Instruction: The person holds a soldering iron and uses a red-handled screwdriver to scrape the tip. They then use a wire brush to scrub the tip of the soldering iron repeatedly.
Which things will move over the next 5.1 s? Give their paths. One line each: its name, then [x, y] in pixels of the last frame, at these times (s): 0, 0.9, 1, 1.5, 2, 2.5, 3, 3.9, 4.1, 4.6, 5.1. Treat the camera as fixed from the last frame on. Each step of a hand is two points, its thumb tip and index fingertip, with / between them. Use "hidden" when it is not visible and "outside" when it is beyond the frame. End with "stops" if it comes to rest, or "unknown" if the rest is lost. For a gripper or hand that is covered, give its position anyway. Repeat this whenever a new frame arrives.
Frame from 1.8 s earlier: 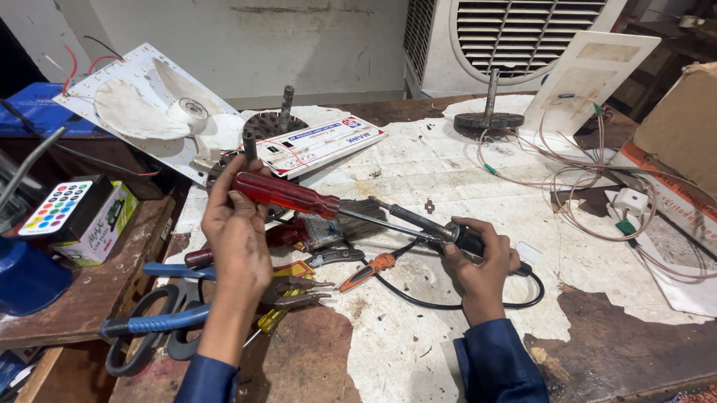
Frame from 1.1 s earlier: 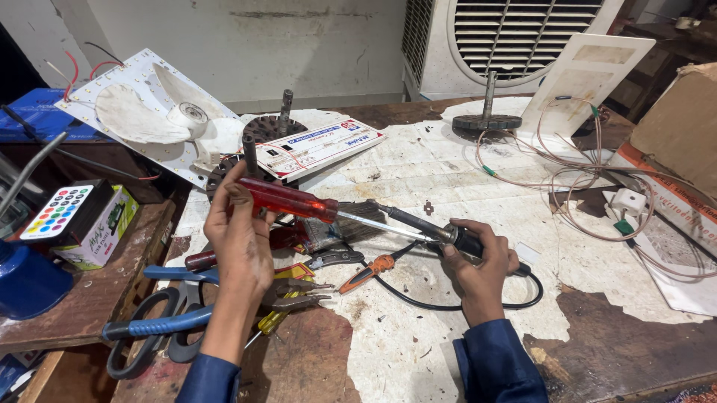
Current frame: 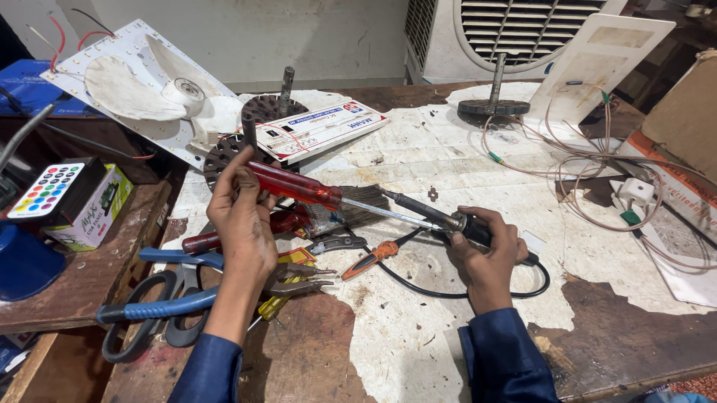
red-handled screwdriver: [324, 195] [331, 193] [331, 192] [334, 193] [334, 194] [335, 193] [335, 191] [335, 188] [334, 191] [332, 194] [338, 189]
left hand: [248, 167]/[250, 150] [249, 169]/[250, 145] [260, 169]/[254, 144] [260, 166]/[257, 146] [255, 167]/[255, 146] [260, 161]/[256, 140] [265, 165]/[258, 148] [273, 172]/[250, 142] [263, 170]/[247, 147] [260, 174]/[246, 152] [257, 172]/[249, 146]

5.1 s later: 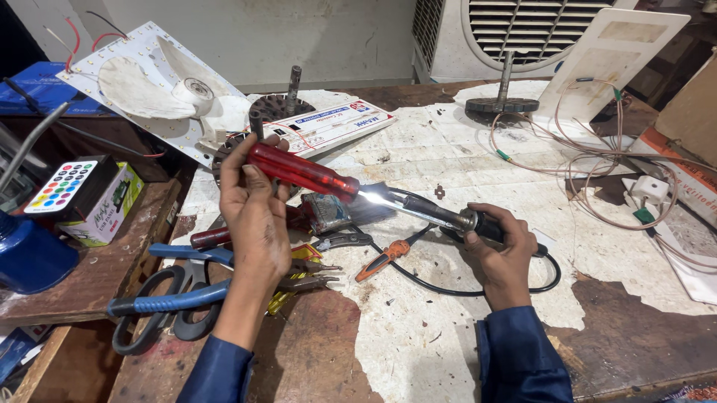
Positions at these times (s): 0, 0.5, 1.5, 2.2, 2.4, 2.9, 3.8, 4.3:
left hand: [260, 170]/[252, 144] [260, 170]/[260, 150] [252, 169]/[256, 156] [255, 167]/[252, 150] [257, 166]/[244, 146] [249, 160]/[249, 147] stops

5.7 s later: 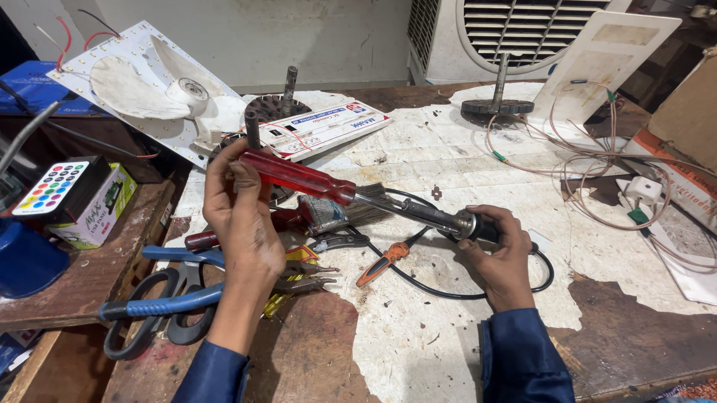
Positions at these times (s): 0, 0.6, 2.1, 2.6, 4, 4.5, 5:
left hand: [252, 163]/[243, 145] [249, 169]/[238, 144] [257, 162]/[247, 137] [260, 167]/[244, 135] [266, 169]/[258, 164] [265, 166]/[253, 140] [271, 176]/[250, 151]

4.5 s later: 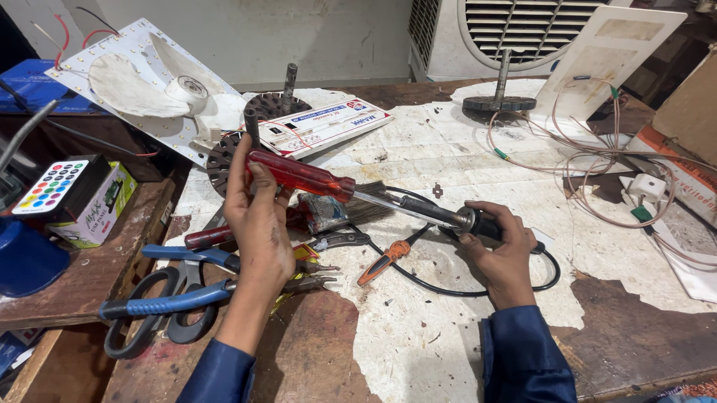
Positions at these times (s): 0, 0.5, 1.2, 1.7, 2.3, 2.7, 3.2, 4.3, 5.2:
red-handled screwdriver: [335, 187] [335, 193] [340, 193] [334, 193] [293, 201] [305, 204] [308, 201] stops
black-handled soldering iron: [465, 219] [464, 221] [468, 222] [465, 222] [452, 227] [464, 231] [472, 235] [456, 246] [441, 260]
left hand: [263, 165]/[251, 138] [270, 175]/[248, 150] [255, 165]/[246, 148] [267, 164]/[258, 144] [207, 174]/[194, 160] [239, 183]/[222, 176] [271, 195]/[237, 175] [390, 303]/[403, 288] [423, 248]/[425, 241]
right hand: [453, 241]/[469, 209] [452, 245]/[469, 209] [456, 248]/[473, 210] [453, 248]/[469, 211] [436, 251]/[455, 209] [444, 252]/[472, 214] [454, 254]/[486, 218] [437, 268]/[458, 224] [428, 292]/[435, 243]

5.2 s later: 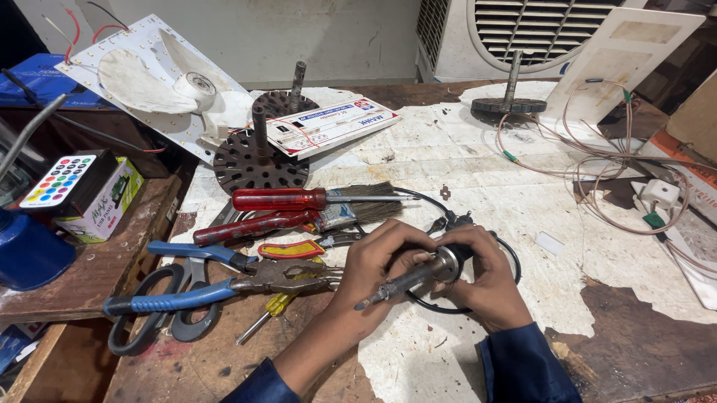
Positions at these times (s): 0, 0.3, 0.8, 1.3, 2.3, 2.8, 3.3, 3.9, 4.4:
black-handled soldering iron: [446, 263] [447, 264] [442, 262] [439, 260] [438, 259] [439, 260] [449, 238] stops
left hand: [429, 251]/[431, 244] [434, 253]/[432, 240] [428, 252]/[420, 236] [425, 251]/[419, 230] [419, 254]/[418, 217] [418, 253]/[414, 214] [411, 259]/[413, 230] [417, 289]/[420, 285] [402, 291]/[428, 268]
right hand: [432, 294]/[440, 246] [431, 293]/[439, 246] [429, 294]/[432, 244] [428, 294]/[429, 244] [425, 291]/[428, 241] [429, 292]/[427, 242] [433, 264]/[444, 220] [433, 261]/[452, 220] [430, 251]/[453, 216]

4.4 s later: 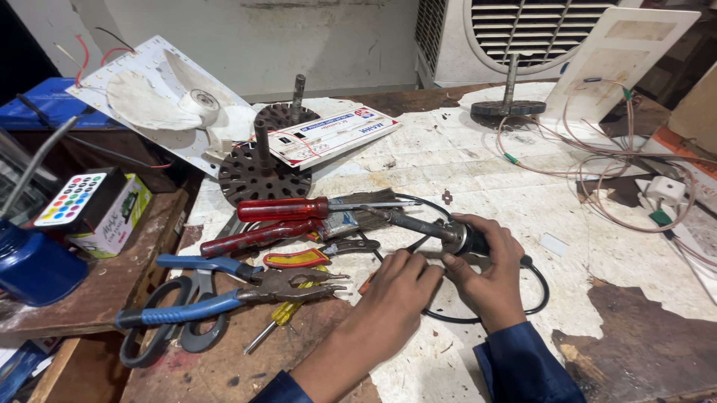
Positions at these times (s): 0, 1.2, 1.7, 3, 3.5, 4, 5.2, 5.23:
left hand: [410, 297]/[436, 273] [436, 255]/[448, 221] [438, 264]/[454, 220] [426, 261]/[448, 211] [438, 267]/[455, 213] [438, 275]/[451, 222] [448, 280]/[459, 225] [448, 281]/[461, 226]

